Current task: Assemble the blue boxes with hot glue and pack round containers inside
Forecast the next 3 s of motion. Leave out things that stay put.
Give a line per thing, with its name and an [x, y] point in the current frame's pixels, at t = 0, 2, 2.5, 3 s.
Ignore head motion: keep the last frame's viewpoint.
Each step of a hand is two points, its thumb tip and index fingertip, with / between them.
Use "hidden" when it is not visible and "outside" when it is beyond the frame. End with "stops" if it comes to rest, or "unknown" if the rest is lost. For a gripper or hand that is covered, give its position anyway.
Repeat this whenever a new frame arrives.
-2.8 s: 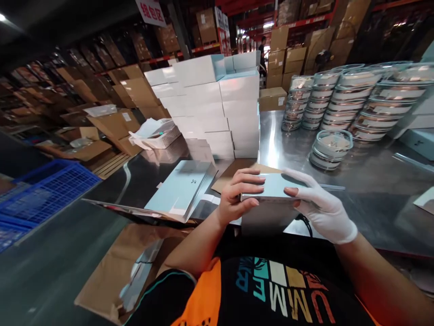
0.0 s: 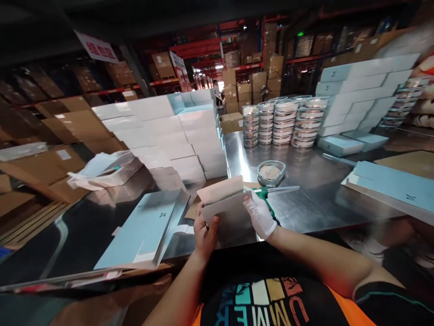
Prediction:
light blue cardboard box: [227, 213] [234, 209] [227, 204] [233, 221]
left hand: [217, 215]/[216, 212] [220, 200]/[213, 195] unknown
right hand: [242, 195]/[235, 192] [262, 184]/[258, 194] [237, 197]/[238, 184] [243, 223]/[241, 210]

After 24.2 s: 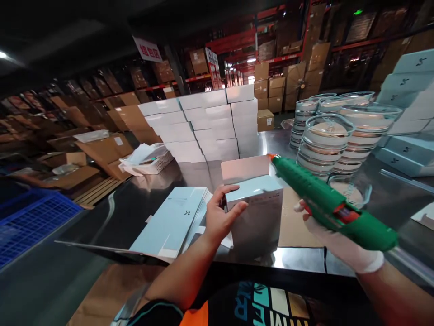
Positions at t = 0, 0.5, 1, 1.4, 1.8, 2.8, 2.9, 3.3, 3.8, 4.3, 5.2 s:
green hot glue gun: hidden hidden [306, 214] [306, 214] [306, 214] [306, 214] [306, 214] [306, 214] [306, 214] [288, 209] [297, 215]
light blue cardboard box: [254, 210] [259, 206] [269, 216] [278, 217] [276, 215] [245, 178] [243, 176] [264, 219] [259, 216] [250, 213] [265, 209]
round glass container with lid: [349, 191] [349, 191] [349, 191] [349, 191] [349, 191] [347, 197] [347, 197] [310, 213] [265, 212] hidden hidden
left hand: [247, 200]/[238, 189] [258, 205]/[246, 192] [252, 197]/[246, 188] [265, 211]/[253, 192] [269, 210]/[270, 201] unknown

